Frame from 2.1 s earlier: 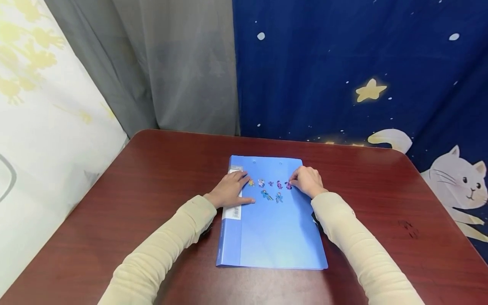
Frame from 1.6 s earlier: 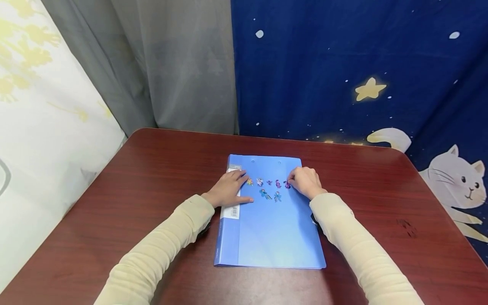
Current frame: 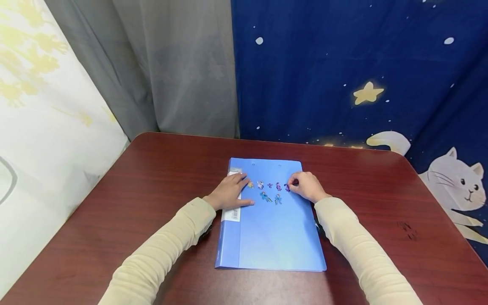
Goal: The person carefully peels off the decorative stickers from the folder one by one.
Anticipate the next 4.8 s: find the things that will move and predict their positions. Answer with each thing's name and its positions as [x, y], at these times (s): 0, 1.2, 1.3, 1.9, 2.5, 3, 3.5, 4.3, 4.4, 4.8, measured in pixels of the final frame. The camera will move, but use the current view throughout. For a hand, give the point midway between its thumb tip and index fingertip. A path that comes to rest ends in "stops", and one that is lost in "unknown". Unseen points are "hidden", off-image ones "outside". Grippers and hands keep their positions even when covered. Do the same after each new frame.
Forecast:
dark purple cartoon sticker: [287, 187] [288, 187] [288, 188] [296, 186] [312, 185] stops
right hand: [286, 187] [286, 188] [286, 188] [293, 185] [309, 184] stops

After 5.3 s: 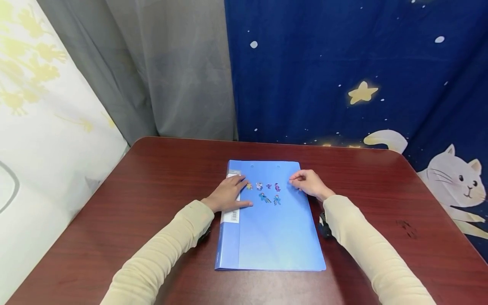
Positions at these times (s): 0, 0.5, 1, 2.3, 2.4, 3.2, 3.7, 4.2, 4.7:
pink-purple cartoon sticker: [278, 186] [278, 186] [277, 187] [276, 188] [276, 187] [277, 188] [287, 187] [313, 182] [323, 185]
right hand: [287, 182] [273, 184] [272, 185] [272, 186] [272, 185] [273, 189] [284, 185] [311, 182] [321, 184]

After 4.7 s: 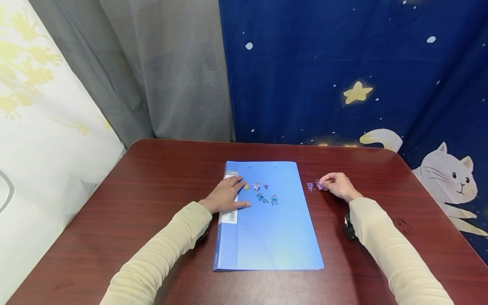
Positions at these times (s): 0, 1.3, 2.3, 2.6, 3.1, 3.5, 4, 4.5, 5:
right hand: [318, 184] [317, 185] [316, 188] [312, 186] [287, 190] [273, 195] stops

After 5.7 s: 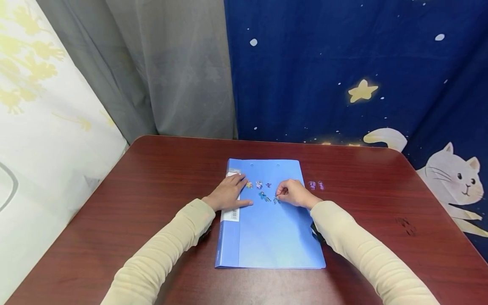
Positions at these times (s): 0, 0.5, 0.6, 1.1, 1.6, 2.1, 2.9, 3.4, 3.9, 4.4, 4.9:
light blue cartoon sticker: [276, 199] [276, 199] [276, 199] [282, 197] [309, 190] [326, 186] [331, 185] stops
right hand: [274, 198] [274, 198] [275, 198] [281, 196] [305, 187] [325, 182] [330, 184] [329, 183] [328, 185] [323, 182] [273, 184]

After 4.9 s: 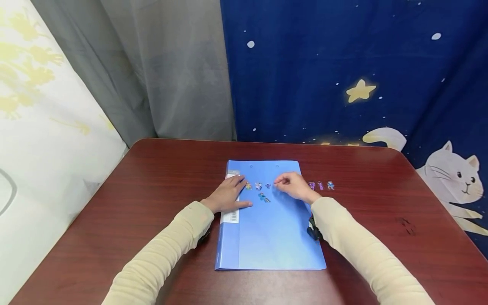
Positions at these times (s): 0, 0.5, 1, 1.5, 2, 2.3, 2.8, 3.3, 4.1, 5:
teal cartoon sticker: [264, 197] [264, 197] [263, 197] [262, 198] [262, 196] [261, 196] [262, 195] [264, 197] [276, 194] [326, 182]
right hand: [272, 185] [258, 192] [256, 194] [256, 194] [256, 195] [257, 197] [257, 196] [261, 202] [272, 196] [323, 184]

